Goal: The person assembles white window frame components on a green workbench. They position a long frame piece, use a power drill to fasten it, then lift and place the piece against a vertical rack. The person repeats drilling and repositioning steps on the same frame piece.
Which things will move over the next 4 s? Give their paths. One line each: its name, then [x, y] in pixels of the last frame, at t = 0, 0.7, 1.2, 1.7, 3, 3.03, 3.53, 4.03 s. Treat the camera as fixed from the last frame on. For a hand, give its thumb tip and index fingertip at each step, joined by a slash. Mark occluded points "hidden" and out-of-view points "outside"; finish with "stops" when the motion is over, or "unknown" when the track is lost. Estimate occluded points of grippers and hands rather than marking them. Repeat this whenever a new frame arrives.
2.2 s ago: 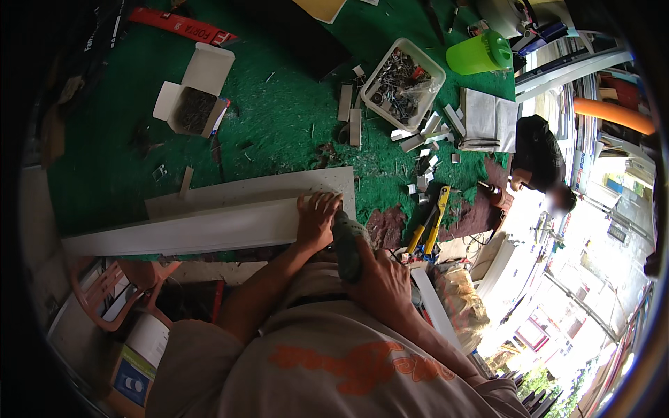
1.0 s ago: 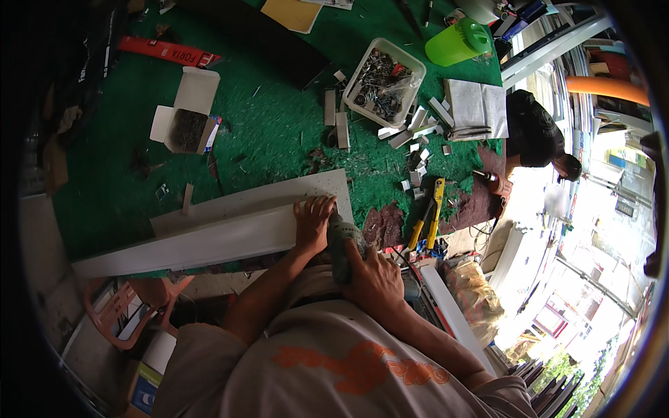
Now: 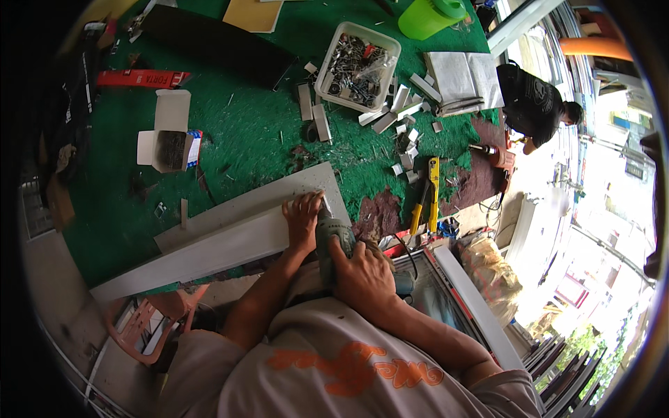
teal power drill: [333, 243] [324, 247] [317, 251] [316, 254] [332, 246] [331, 246] [324, 241] [341, 248]

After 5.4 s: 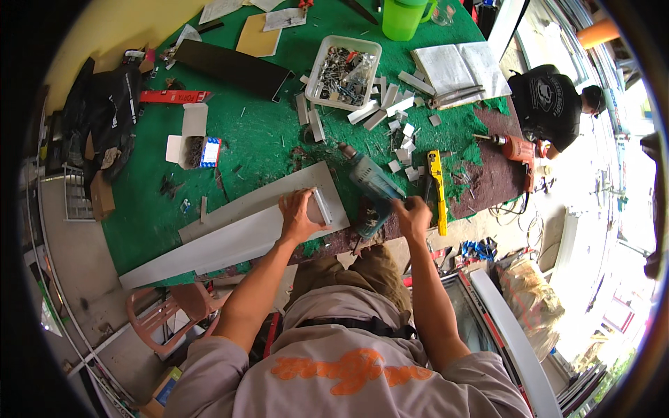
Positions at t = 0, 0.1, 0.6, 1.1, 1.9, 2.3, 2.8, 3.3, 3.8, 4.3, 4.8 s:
yellow-handled rivet gun: [436, 190] [436, 190] [429, 213] [335, 241] [342, 243] [350, 231] [348, 232] [351, 231] [343, 231] [346, 231] [421, 261]
left hand: [330, 228]/[314, 189] [330, 227]/[314, 188] [338, 224]/[320, 186] [344, 222]/[327, 184] [345, 223]/[331, 186] [346, 222]/[331, 185] [344, 224]/[331, 187] [345, 224]/[330, 186] [344, 221]/[332, 184] [346, 217]/[333, 182] [202, 143]/[204, 146]
right hand: [393, 206]/[407, 199] [415, 206]/[445, 192] [422, 219]/[427, 211] [329, 241]/[337, 231] [343, 247]/[344, 220] [342, 234]/[355, 237] [339, 237]/[351, 238] [343, 234]/[358, 228] [337, 240]/[352, 232] [336, 231]/[352, 233] [417, 265]/[422, 262]

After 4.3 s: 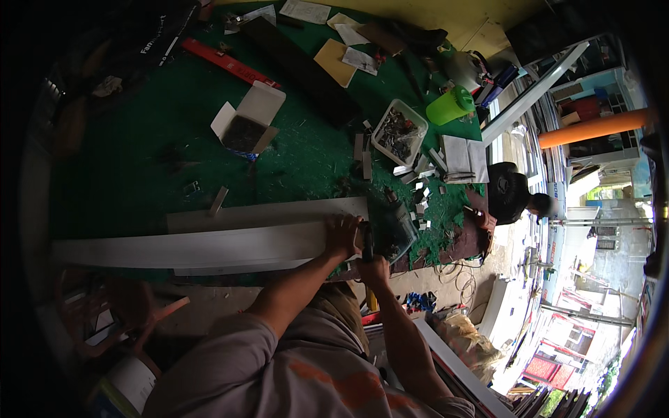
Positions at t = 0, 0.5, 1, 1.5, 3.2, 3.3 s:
yellow-handled rivet gun: [368, 259] [417, 291] [386, 328] [413, 295] [435, 223] [432, 223]
left hand: [359, 248]/[358, 216] [254, 130]/[249, 134] [239, 135]/[237, 130] [234, 112]/[232, 110] [370, 254]/[363, 221] [352, 258]/[345, 216]
right hand: [356, 258]/[365, 263] [412, 295]/[413, 294] [376, 333]/[374, 331] [408, 300]/[409, 293] [426, 224]/[430, 219] [427, 225]/[436, 223]

